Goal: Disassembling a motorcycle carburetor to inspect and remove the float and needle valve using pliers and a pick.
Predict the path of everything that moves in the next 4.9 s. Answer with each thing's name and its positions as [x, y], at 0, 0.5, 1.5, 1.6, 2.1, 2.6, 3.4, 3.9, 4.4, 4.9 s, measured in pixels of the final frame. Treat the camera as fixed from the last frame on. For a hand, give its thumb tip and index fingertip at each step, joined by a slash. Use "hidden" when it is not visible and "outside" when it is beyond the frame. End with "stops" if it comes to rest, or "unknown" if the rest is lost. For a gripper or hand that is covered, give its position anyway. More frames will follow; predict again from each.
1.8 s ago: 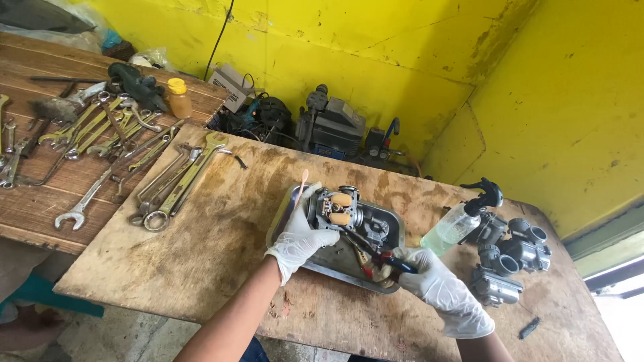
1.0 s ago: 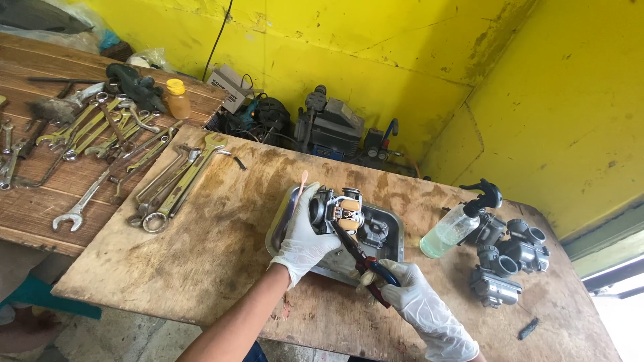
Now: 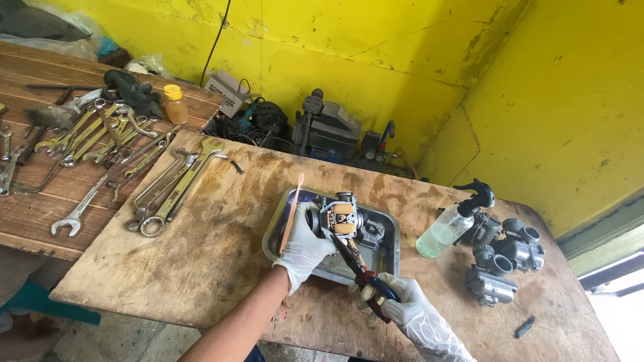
open carburetor with tan floats: [337, 217] [339, 216] [362, 217] [360, 217] [344, 216] [341, 214] [335, 211] [319, 230] [315, 233] [331, 208]
red and blue needle-nose pliers: [363, 278] [392, 221] [387, 188] [389, 187] [390, 190] [388, 193] [378, 199] [360, 240] [355, 245] [368, 200]
left hand: [349, 240]/[325, 218] [349, 240]/[334, 214] [363, 255]/[356, 225] [360, 253]/[356, 228] [360, 261]/[355, 228] [345, 239]/[345, 217] [311, 201]/[330, 196] [299, 209]/[307, 214] [292, 211]/[306, 187] [302, 178]/[323, 184]
right hand: [385, 308]/[356, 291] [367, 236]/[374, 232] [364, 218]/[377, 202] [365, 219]/[380, 201] [358, 207]/[374, 197] [357, 208]/[373, 202] [359, 221]/[365, 215] [358, 255]/[354, 239] [351, 265]/[353, 256] [353, 223]/[359, 217]

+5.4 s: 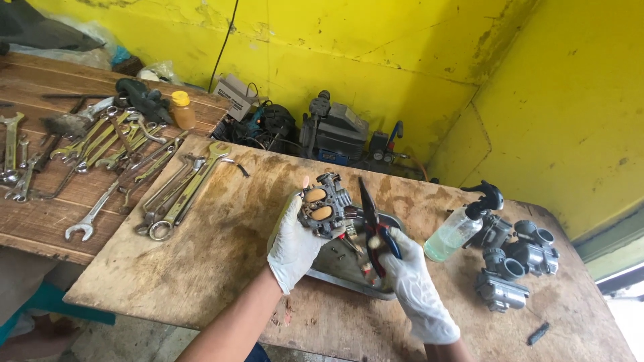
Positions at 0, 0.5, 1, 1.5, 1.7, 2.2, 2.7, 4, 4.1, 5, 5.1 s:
red and blue needle-nose pliers: [374, 226] [340, 266] [336, 266] stops
left hand: [296, 196]/[309, 178] [294, 195]/[323, 182] [304, 192]/[309, 178] [307, 195]/[307, 178] [302, 200]/[310, 179] [305, 202]/[307, 177] [306, 201]/[308, 177] [305, 201]/[307, 177] [306, 203]/[306, 177] [307, 204]/[306, 180] [308, 203]/[315, 184]
right hand: [377, 242]/[363, 240] [352, 318]/[334, 290] [351, 317]/[334, 292] [352, 315]/[335, 292] [352, 315]/[336, 293] [352, 315]/[337, 295] [353, 314]/[337, 293] [346, 304]/[335, 297] [345, 301]/[336, 295] [347, 314]/[335, 297] [345, 284]/[333, 294]

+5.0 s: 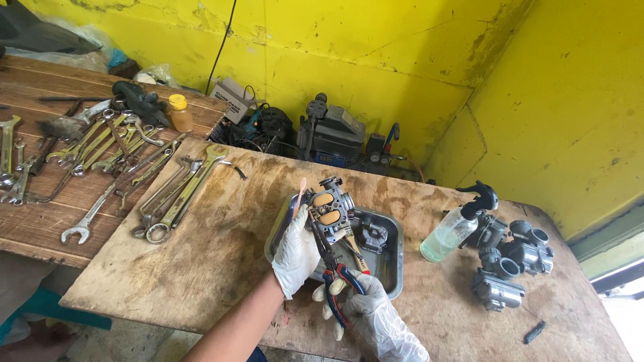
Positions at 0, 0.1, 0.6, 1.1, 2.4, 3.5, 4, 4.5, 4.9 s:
open carburetor with tan floats: [329, 206] [329, 206] [327, 205] [318, 196] [327, 204] [321, 199] [321, 199] [324, 200] [326, 202]
red and blue needle-nose pliers: [332, 266] [332, 267] [332, 269] [340, 271] [360, 285] [350, 288] [340, 276] stops
left hand: [304, 204]/[303, 180] [305, 204]/[312, 185] [306, 206]/[305, 182] [309, 212]/[287, 181] [324, 225]/[297, 182] [305, 207]/[304, 181] [308, 213]/[296, 192] stops
right hand: [345, 314]/[332, 296] [343, 284]/[331, 294] [346, 321]/[334, 300] [362, 328]/[344, 304] [385, 331]/[357, 311] [367, 340]/[353, 322] [355, 332]/[334, 292] [359, 327]/[338, 296] [359, 333]/[344, 309]

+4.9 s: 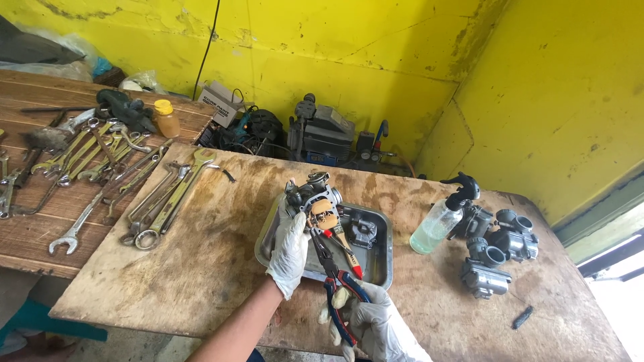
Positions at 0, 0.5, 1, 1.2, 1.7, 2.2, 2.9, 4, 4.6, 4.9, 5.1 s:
open carburetor with tan floats: [314, 201] [319, 208] [325, 214] [325, 214] [326, 214] [326, 214] [326, 214] [325, 214] [332, 210] stops
red and blue needle-nose pliers: [333, 274] [330, 273] [329, 271] [329, 271] [328, 272] [329, 272] [330, 272] [348, 286] [369, 281] [390, 293] [392, 287]
left hand: [299, 213]/[288, 191] [300, 208]/[293, 181] [303, 208]/[323, 197] [302, 207]/[325, 198] [303, 208]/[325, 201] [304, 209]/[326, 201] [304, 209]/[327, 201] [302, 209]/[320, 203] [312, 204]/[313, 185] [313, 204]/[327, 196] [312, 205]/[327, 198]
right hand: [350, 329]/[335, 305] [350, 327]/[332, 309] [343, 298]/[331, 295] [342, 303]/[329, 280] [339, 305]/[326, 293] [345, 279]/[333, 277] [341, 301]/[330, 284] [334, 326]/[339, 299] [361, 312]/[364, 282] [386, 294]/[373, 286] [369, 309]/[398, 309]

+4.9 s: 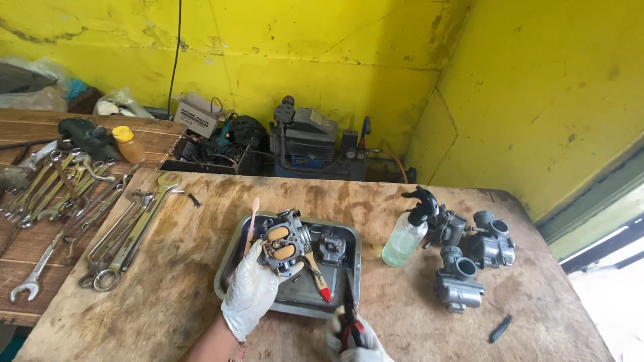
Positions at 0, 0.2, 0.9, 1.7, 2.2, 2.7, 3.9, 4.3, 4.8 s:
open carburetor with tan floats: [285, 242] [284, 242] [269, 240] [296, 207] [315, 156] [323, 158] [329, 148] [332, 144] [300, 162]
red and blue needle-nose pliers: [350, 320] [349, 317] [323, 322] [339, 213] [363, 170] [372, 173] [372, 165] [376, 160] [340, 168]
left hand: [258, 241]/[276, 227] [258, 241]/[277, 228] [248, 240]/[237, 208] [273, 234]/[278, 198] [287, 181]/[308, 154] [275, 165]/[330, 154] [284, 161]/[335, 159] [281, 159]/[311, 162] [285, 163]/[295, 138]
right hand: [345, 322]/[334, 314] [325, 343]/[354, 341] [319, 317]/[316, 318] [291, 241]/[323, 206] [310, 192]/[349, 155] [321, 192]/[351, 158] [323, 185]/[357, 150] [329, 182]/[361, 147] [302, 195]/[328, 156]

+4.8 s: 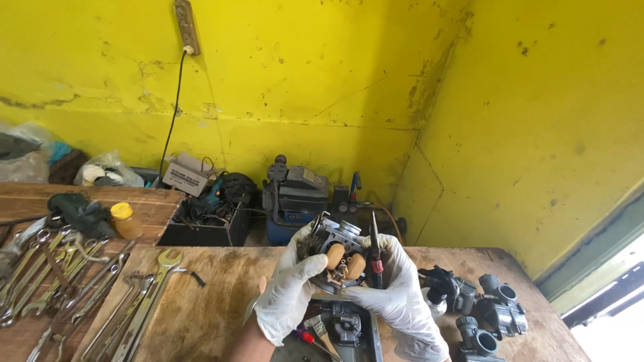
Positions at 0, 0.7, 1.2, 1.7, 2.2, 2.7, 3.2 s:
open carburetor with tan floats: [335, 252] [332, 262] [317, 252] [321, 255] stops
red and blue needle-nose pliers: [376, 259] [393, 280] [362, 346] [355, 342] [358, 342] [361, 348] [364, 346]
left hand: [323, 258]/[323, 223] [316, 246]/[324, 245] [301, 244]/[301, 233] [309, 251]/[302, 229] [311, 254]/[300, 231] [321, 266]/[296, 232] [323, 269]/[294, 248]
right hand: [344, 290]/[362, 246] [373, 293]/[382, 256] outside/[361, 359] outside outside/[346, 344] outside [363, 350]/[354, 351]

